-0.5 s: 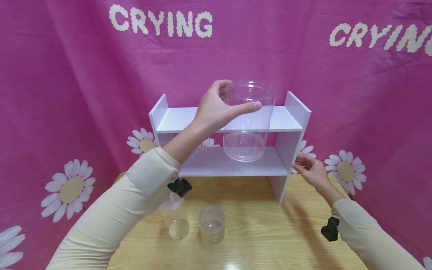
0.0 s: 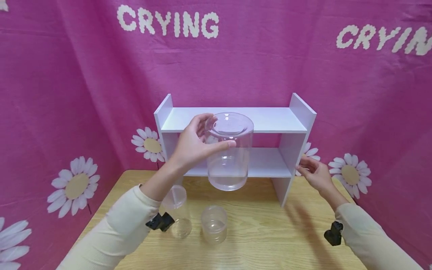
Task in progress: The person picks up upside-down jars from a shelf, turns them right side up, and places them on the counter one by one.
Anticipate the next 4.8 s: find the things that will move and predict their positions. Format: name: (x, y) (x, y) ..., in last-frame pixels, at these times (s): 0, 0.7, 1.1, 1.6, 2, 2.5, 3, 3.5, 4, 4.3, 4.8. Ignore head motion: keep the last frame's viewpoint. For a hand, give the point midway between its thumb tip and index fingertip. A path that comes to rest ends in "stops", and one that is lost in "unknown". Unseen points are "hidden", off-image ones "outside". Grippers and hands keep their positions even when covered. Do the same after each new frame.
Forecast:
large clear plastic jar with lid: (229, 151) (221, 174) (216, 175) (218, 180) (224, 182) (229, 184) (230, 187) (234, 186) (236, 186) (235, 191) (235, 191)
left hand: (225, 128) (218, 152) (213, 155) (215, 160) (220, 161) (226, 162) (224, 166) (218, 167) (230, 176) (234, 186) (233, 189)
right hand: (296, 162) (296, 162) (300, 163) (276, 169) (251, 182) (240, 192) (237, 195) (243, 192) (249, 188) (247, 189) (243, 191)

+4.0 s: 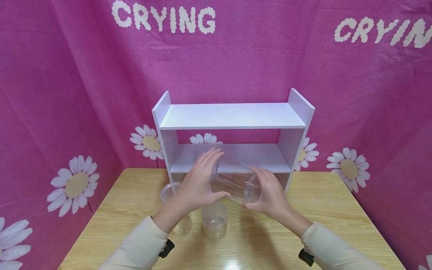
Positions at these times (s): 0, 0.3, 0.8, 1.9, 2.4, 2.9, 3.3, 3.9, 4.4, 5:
large clear plastic jar with lid: (235, 182) (234, 187) (234, 187) (233, 177) (233, 183) (234, 185) (245, 189) (256, 195) (258, 200) (259, 203)
left hand: (229, 172) (233, 183) (232, 185) (226, 179) (228, 182) (227, 183) (210, 173) (179, 163) (169, 155) (170, 151)
right hand: (248, 184) (246, 185) (242, 187) (252, 168) (245, 173) (247, 175) (256, 175) (265, 180) (268, 184) (270, 188)

